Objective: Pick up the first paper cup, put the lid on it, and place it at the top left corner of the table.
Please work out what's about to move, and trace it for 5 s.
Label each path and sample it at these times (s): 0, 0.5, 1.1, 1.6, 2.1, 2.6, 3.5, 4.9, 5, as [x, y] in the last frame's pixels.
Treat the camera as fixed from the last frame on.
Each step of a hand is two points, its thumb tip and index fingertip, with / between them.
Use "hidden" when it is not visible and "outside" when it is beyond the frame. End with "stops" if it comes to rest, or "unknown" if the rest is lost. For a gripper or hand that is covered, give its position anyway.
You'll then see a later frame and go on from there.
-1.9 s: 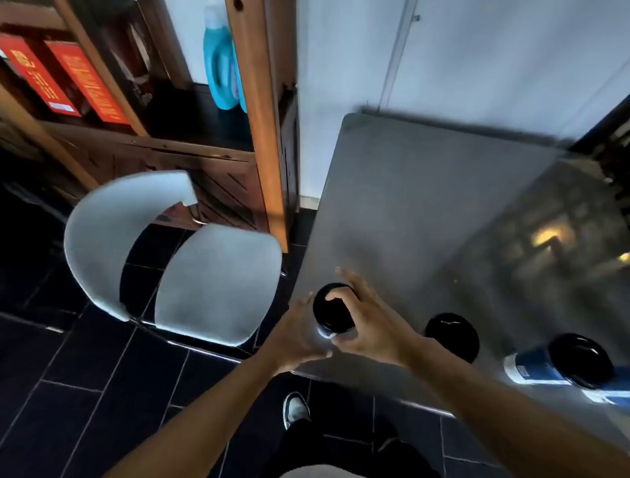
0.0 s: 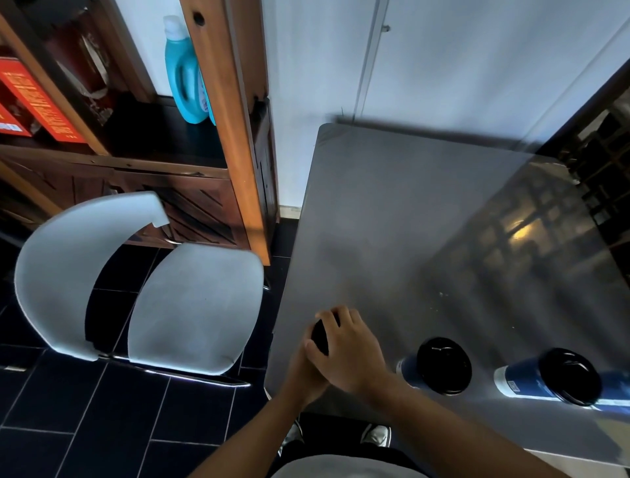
blue paper cup with black lid: [322, 337] [316, 342] [318, 340] [322, 367] [333, 369] [335, 378] [334, 364] [326, 341] [326, 340]
right hand: [306, 339]/[318, 316] [305, 339]/[313, 324] [300, 347]/[305, 308] [329, 327]/[325, 318] [344, 330]/[330, 343] [338, 335]/[329, 347] [346, 329]/[335, 344] [345, 313]/[332, 325] [343, 311]/[330, 322]

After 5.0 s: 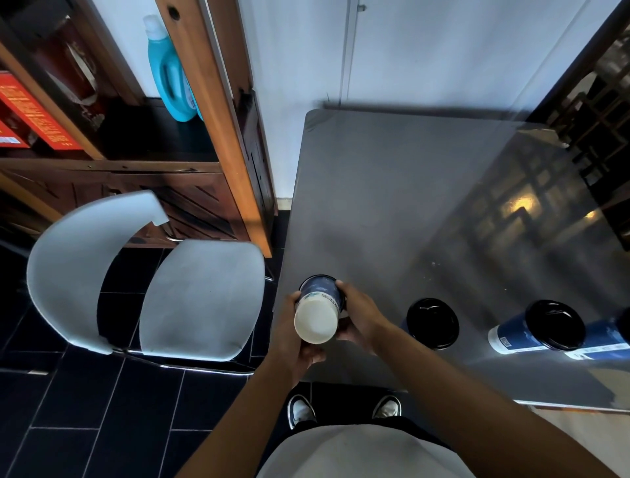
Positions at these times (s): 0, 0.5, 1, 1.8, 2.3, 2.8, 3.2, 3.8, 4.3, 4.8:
blue paper cup with black lid: [319, 309] [327, 316] [320, 308] [324, 317] [326, 308] [326, 313] [324, 306] [331, 320] [327, 310] [328, 309]
left hand: [305, 294]/[328, 309] [305, 298]/[324, 309] [307, 290]/[333, 312] [316, 286]/[324, 297] [309, 285]/[333, 309] [306, 290]/[321, 305] [313, 284]/[325, 303] [318, 292]/[324, 312] [317, 290]/[339, 314] [312, 289]/[337, 316]

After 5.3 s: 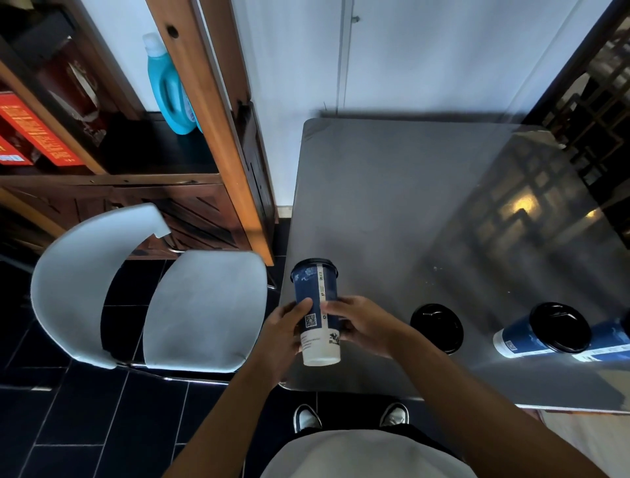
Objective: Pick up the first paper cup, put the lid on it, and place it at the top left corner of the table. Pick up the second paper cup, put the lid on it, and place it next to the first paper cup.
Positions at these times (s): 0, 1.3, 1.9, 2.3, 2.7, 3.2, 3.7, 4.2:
blue paper cup with black lid: [318, 311] [311, 183] stops
blue paper cup with black lid: [436, 328] [436, 328] [436, 328] [436, 328] [436, 328] [436, 328] [436, 331] [438, 342]
left hand: [310, 304]/[310, 305] [308, 205]/[301, 189] [301, 215]/[285, 195] [311, 244]/[313, 234] [359, 306]/[366, 291] [411, 361]/[414, 311] [419, 343]/[427, 305] [422, 304]/[420, 319]
right hand: [321, 308]/[319, 308] [309, 196]/[314, 187] [319, 208]/[327, 189] [353, 215]/[362, 204] [414, 261]/[414, 259] [486, 349]/[466, 313] [455, 342]/[445, 316] [451, 302]/[433, 315]

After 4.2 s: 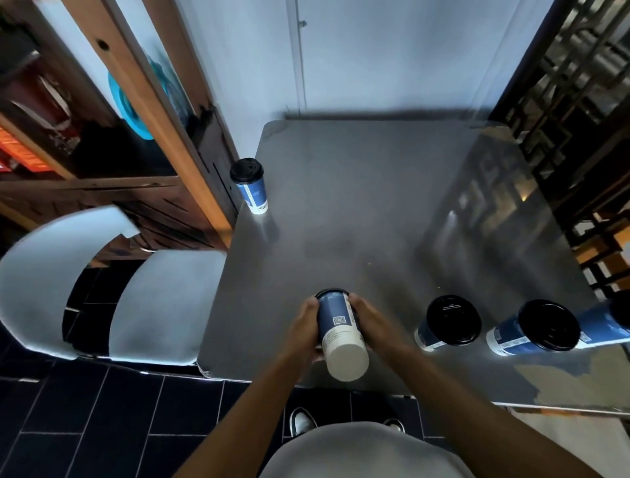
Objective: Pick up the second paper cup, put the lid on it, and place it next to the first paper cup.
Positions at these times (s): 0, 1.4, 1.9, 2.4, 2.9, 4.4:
blue paper cup with black lid: [341, 333] [325, 324] [326, 333] [328, 335] [339, 344] [342, 328]
left hand: [321, 296]/[333, 312] [342, 355]/[332, 326] unknown
right hand: [350, 295]/[338, 307] [305, 330]/[309, 305] [311, 341]/[312, 318] [314, 344]/[312, 324] [339, 280]/[342, 292] [348, 293]/[341, 298]

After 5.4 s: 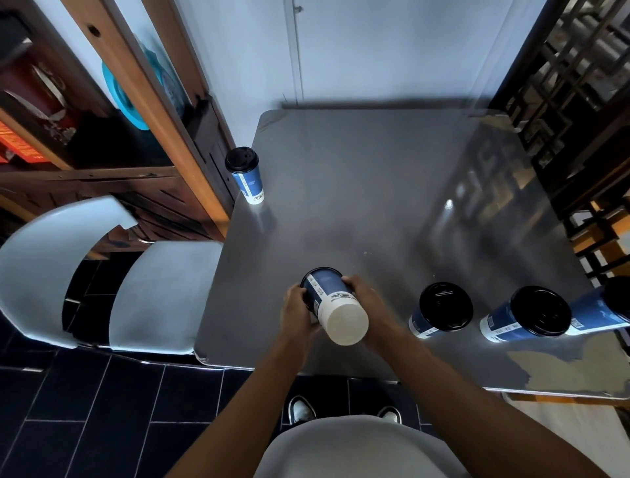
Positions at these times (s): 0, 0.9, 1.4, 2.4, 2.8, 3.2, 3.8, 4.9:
blue paper cup with black lid: [333, 304] [334, 306] [332, 306] [327, 300] [330, 303] [326, 311] [324, 303] [324, 290]
left hand: [305, 289]/[313, 287] [311, 299]/[324, 295] [317, 285]/[320, 291] [311, 280]/[322, 290] [312, 280]/[324, 295] [313, 286]/[329, 303] [309, 283]/[334, 296] [306, 280]/[321, 285]
right hand: [341, 280]/[335, 292] [341, 282]/[328, 293] [338, 279]/[328, 288] [342, 280]/[332, 289] [342, 276]/[331, 287] [334, 280]/[327, 286] [340, 278]/[328, 280] [344, 272]/[333, 272]

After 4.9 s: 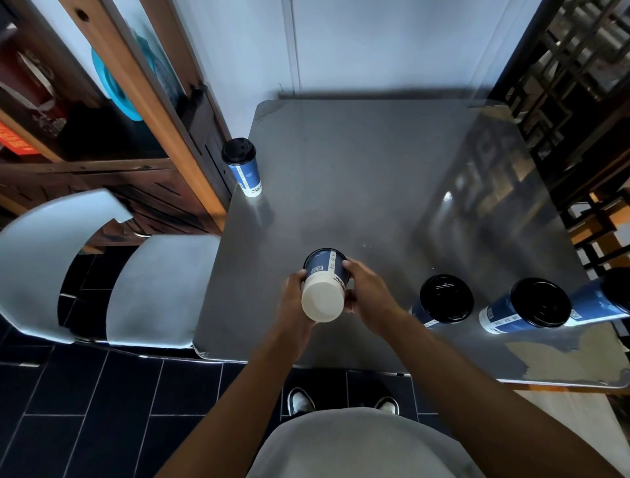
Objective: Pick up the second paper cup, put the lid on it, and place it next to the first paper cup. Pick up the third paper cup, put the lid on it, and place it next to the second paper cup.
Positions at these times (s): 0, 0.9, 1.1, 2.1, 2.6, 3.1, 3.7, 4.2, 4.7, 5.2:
blue paper cup with black lid: [325, 283] [318, 279] [319, 287] [317, 167] stops
blue paper cup with black lid: [441, 302] [441, 302] [441, 302] [441, 302] [441, 302] [441, 302] [441, 302] [441, 302] [440, 302] [434, 324]
left hand: [307, 273]/[321, 278] [307, 279]/[306, 277] [309, 302]/[311, 281] [313, 188]/[306, 170] [316, 185]/[306, 169] [303, 196]/[289, 186] [367, 244]/[366, 238] [402, 319]/[429, 280] [415, 327]/[440, 282] [431, 293]/[434, 274]
right hand: [345, 264]/[334, 265] [327, 278]/[335, 271] [324, 308]/[330, 278] [314, 184]/[327, 168] [314, 186]/[325, 172] [334, 199]/[351, 186] [401, 229]/[407, 209] [475, 291]/[467, 283] [477, 329]/[458, 290] [460, 299]/[458, 283]

